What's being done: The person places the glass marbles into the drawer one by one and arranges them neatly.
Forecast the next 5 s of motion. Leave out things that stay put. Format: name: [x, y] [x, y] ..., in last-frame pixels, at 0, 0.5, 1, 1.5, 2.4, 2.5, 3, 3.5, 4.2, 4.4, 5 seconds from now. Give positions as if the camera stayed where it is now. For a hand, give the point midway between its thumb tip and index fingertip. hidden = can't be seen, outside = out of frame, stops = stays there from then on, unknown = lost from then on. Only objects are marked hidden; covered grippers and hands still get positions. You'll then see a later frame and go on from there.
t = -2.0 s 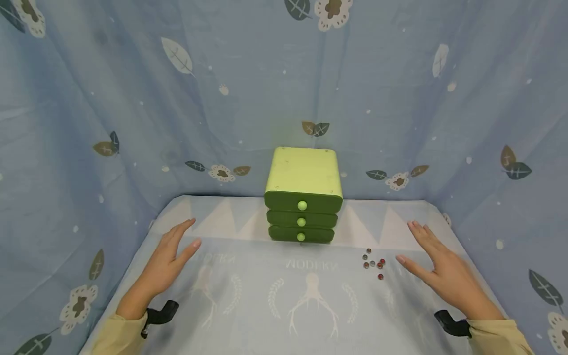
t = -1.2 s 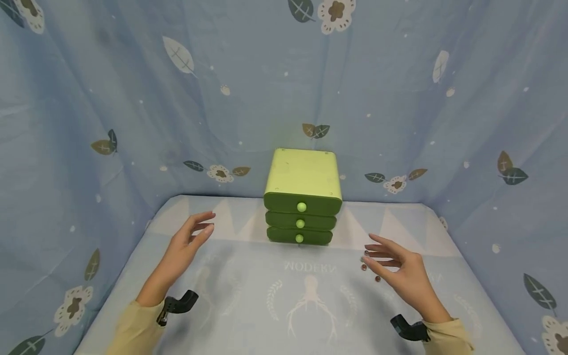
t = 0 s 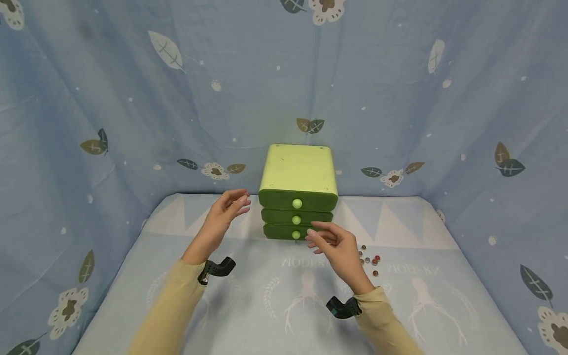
dark green drawer with round knob: [298, 200] [298, 200] [298, 200] [298, 200] [298, 200] [298, 200] [298, 204] [298, 208] [299, 213] stops
left hand: [243, 194] [251, 184] [259, 175] [266, 174] stops
right hand: [307, 230] [298, 219] [290, 212] [289, 206] [289, 206] [289, 207] [289, 211] [289, 218] [289, 229] [289, 232] [289, 239]

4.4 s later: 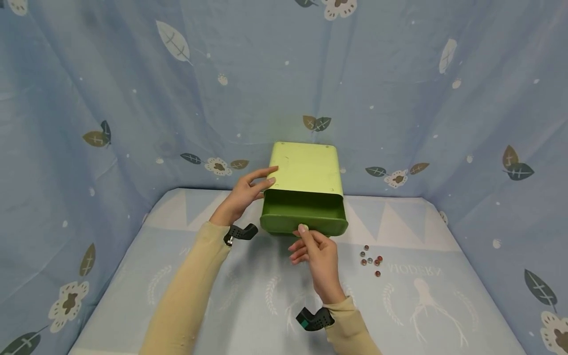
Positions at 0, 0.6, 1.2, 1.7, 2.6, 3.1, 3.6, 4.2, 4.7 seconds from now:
dark green drawer with round knob: [304, 213] [304, 215] [304, 219] [304, 224] stops
right hand: [294, 231] [294, 237] [294, 247] [293, 256] [290, 265] [290, 264] [292, 264] [291, 273] [310, 277]

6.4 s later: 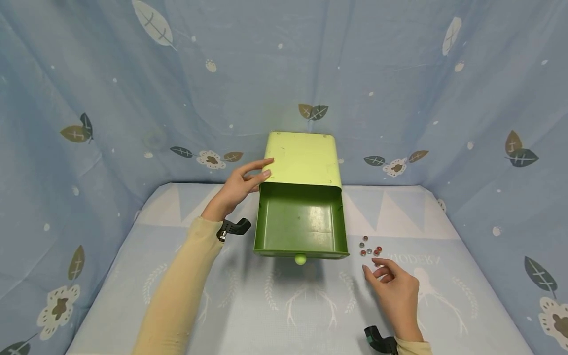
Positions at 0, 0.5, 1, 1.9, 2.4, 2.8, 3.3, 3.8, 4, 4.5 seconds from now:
red glass marble: [377, 264] [377, 264] [377, 264] [377, 263] [376, 264] [377, 261] [377, 257] [374, 254] [372, 252] [367, 248]
right hand: [367, 264] [376, 266] [378, 263] [376, 266] [376, 267] [375, 263] [373, 258] [370, 256] [369, 255] [367, 252]

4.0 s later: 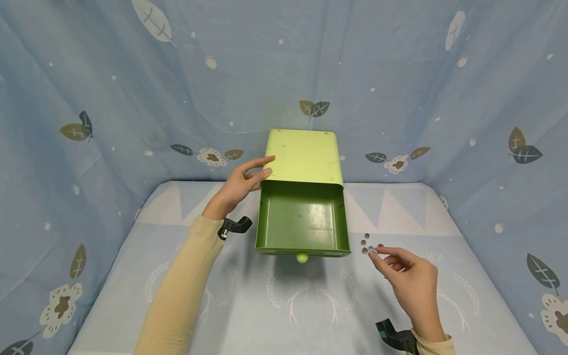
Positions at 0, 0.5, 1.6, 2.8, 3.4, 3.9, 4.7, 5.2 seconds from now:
red glass marble: [375, 250] [370, 246] [350, 224] [324, 192] [308, 185] [295, 190] [284, 206] [278, 210]
right hand: [371, 253] [369, 250] [348, 227] [322, 196] [304, 189] [291, 195] [280, 210] [274, 215]

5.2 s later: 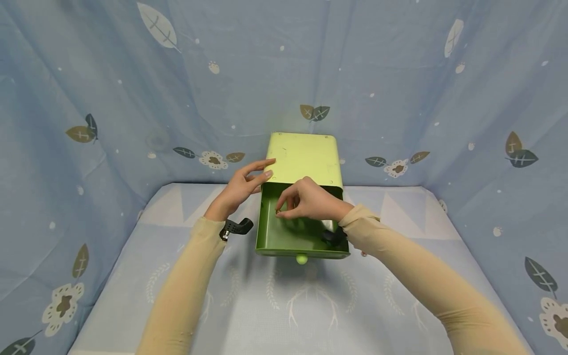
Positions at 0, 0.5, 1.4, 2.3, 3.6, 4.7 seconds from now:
red glass marble: [279, 212] [278, 216] [278, 219] [268, 244] hidden hidden
right hand: [274, 216] [274, 220] [276, 222] [276, 222] [280, 213] [311, 208]

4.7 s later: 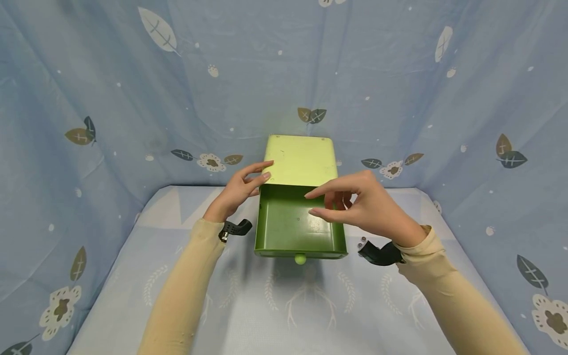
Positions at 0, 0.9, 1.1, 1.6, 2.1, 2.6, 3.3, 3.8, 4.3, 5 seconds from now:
right hand: [310, 208] [335, 211] [339, 210] [345, 209] [360, 208] [370, 212] [377, 222] [378, 228] [378, 232] [380, 237]

